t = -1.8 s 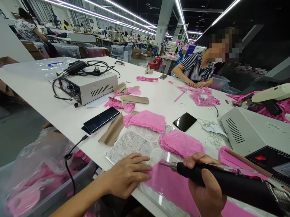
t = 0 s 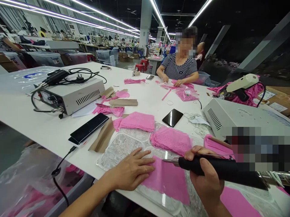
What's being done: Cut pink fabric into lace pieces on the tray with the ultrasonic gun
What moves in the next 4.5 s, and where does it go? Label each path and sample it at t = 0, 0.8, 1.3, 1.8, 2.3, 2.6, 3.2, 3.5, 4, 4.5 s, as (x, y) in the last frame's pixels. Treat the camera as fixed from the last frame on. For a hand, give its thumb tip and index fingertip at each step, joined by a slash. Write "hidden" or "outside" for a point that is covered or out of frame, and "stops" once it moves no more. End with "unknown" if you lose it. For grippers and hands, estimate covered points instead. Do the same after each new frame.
black ultrasonic gun: (220, 169) (221, 169) (243, 175) (242, 174) (261, 181) (274, 192) (278, 192) (282, 194) (275, 190) (276, 187)
left hand: (148, 175)/(156, 170) (147, 176)/(157, 170) (146, 176)/(157, 170) (145, 176)/(156, 170) (145, 173)/(156, 168) (156, 170)/(164, 171) (187, 189)/(189, 175) (187, 189)/(191, 177) (187, 190)/(190, 175) (184, 187)/(189, 175)
right hand: (201, 157)/(199, 155) (197, 156)/(197, 155) (217, 160)/(214, 157) (212, 159)/(210, 159) (236, 165)/(234, 163) (244, 173)/(239, 168) (244, 172)/(240, 169) (251, 175)/(247, 169) (243, 171)/(239, 166) (243, 169)/(242, 167)

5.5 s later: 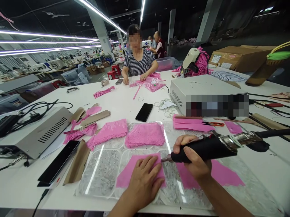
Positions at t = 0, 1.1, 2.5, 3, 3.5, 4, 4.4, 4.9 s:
black ultrasonic gun: (204, 149) (207, 151) (229, 140) (236, 142) (234, 144) (241, 146) (235, 146) (262, 143)
left hand: (161, 176)/(162, 166) (166, 194)/(171, 187) (190, 184)/(186, 168) (193, 190)/(189, 174) (194, 198)/(191, 182) (194, 201)/(192, 185) (193, 201)/(192, 185) (192, 195)/(194, 183)
right hand: (186, 147)/(185, 145) (193, 151)/(190, 148) (209, 137)/(205, 136) (215, 139)/(211, 136) (213, 143)/(209, 140) (222, 146)/(215, 143) (218, 148)/(211, 146) (239, 141)/(231, 138)

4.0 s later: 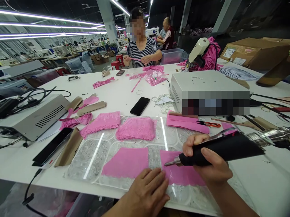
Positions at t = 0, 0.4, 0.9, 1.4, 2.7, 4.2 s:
black ultrasonic gun: (222, 150) (216, 150) (246, 150) (240, 151) (254, 154) (274, 153)
left hand: (168, 196)/(170, 181) (168, 196)/(170, 181) (167, 191)/(172, 179) (169, 173)/(169, 159) (168, 172)/(169, 160) (166, 170)/(168, 159)
right hand: (202, 148)/(197, 144) (198, 150)/(192, 147) (222, 145)/(215, 141) (214, 144)/(211, 141) (228, 144)/(224, 142) (242, 143)/(240, 142)

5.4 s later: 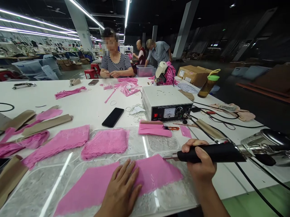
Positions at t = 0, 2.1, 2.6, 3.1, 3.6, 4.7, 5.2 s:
black ultrasonic gun: (213, 153) hidden hidden (190, 181) hidden hidden hidden
pink lace fabric panel: (155, 173) (158, 173) (146, 188) (97, 194) (107, 189) (90, 199) (83, 205)
left hand: (136, 182)/(140, 169) (184, 209)/(171, 196) (156, 162)/(156, 161) (77, 180)/(76, 187) (84, 184)/(89, 180) (65, 207)/(68, 208) outside/(64, 216)

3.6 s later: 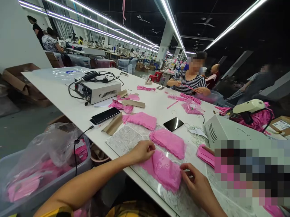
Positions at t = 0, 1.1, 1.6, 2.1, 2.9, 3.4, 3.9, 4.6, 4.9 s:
pink lace fabric panel: (147, 165) hidden hidden (153, 148) hidden hidden hidden hidden hidden
pink lace fabric panel: (166, 170) (156, 166) (156, 165) (156, 146) (163, 137) hidden hidden hidden hidden
left hand: (152, 152)/(155, 152) (140, 155)/(141, 158) (137, 161)/(139, 159) (140, 130)/(141, 132) (148, 131)/(150, 131) (155, 132)/(156, 135) (153, 131)/(155, 132) (159, 133)/(157, 133) (156, 128)/(157, 132)
right hand: (181, 170)/(180, 170) (168, 184)/(164, 181) unknown

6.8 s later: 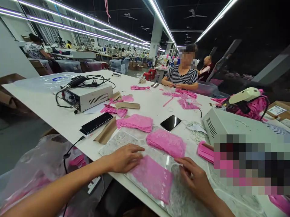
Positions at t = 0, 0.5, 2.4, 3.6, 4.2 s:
sheer pink lace piece: hidden (155, 139) (238, 202) (220, 207) (220, 207)
left hand: (138, 164)/(144, 164) (149, 140)/(148, 138) (196, 187)/(200, 187) (204, 158)/(204, 155) (207, 150)/(205, 146)
right hand: (181, 167)/(173, 162) (156, 143)/(154, 142) (266, 216)/outside (233, 177)/(224, 170) (218, 160)/(217, 161)

